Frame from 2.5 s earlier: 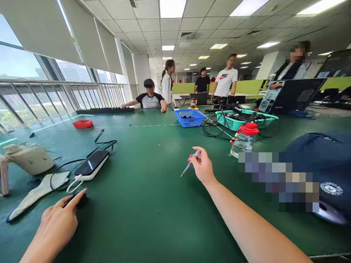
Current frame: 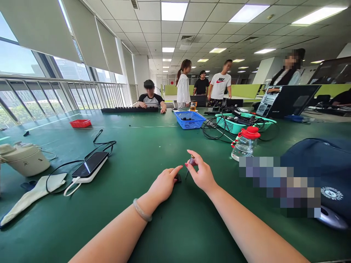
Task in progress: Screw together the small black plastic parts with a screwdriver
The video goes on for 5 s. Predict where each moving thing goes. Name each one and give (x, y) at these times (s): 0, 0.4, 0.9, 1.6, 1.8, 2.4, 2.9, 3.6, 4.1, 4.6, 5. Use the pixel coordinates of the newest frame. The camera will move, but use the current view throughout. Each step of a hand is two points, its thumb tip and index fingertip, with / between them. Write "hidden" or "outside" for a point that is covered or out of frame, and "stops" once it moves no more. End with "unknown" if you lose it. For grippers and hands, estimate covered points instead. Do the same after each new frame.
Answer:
left hand: (174, 179)/(182, 166) (174, 181)/(177, 166) (174, 182)/(177, 166) (175, 183)/(177, 166) (175, 182)/(177, 166) (175, 182)/(177, 166) (177, 180)/(176, 170) (178, 182)/(177, 175) (178, 181)/(179, 174) stops
right hand: (187, 163)/(186, 152) (188, 163)/(185, 151) (186, 164)/(184, 152) (186, 164)/(184, 152) (186, 164)/(184, 152) (186, 165)/(184, 152) (187, 165)/(185, 152) (188, 162)/(191, 154) (191, 159)/(192, 149) stops

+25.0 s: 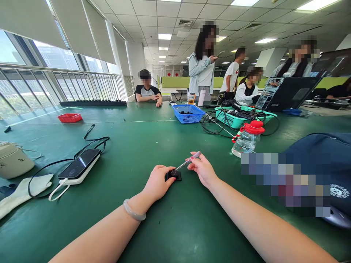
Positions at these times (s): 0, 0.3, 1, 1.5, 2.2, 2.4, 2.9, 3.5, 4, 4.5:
right hand: (189, 156)/(191, 153) (189, 155)/(192, 153) (193, 153)/(196, 150) (193, 153)/(198, 147) (195, 153)/(199, 145) (195, 153)/(199, 146) (192, 155)/(199, 149) (192, 155)/(200, 150) (192, 156)/(197, 150) (193, 154)/(197, 148)

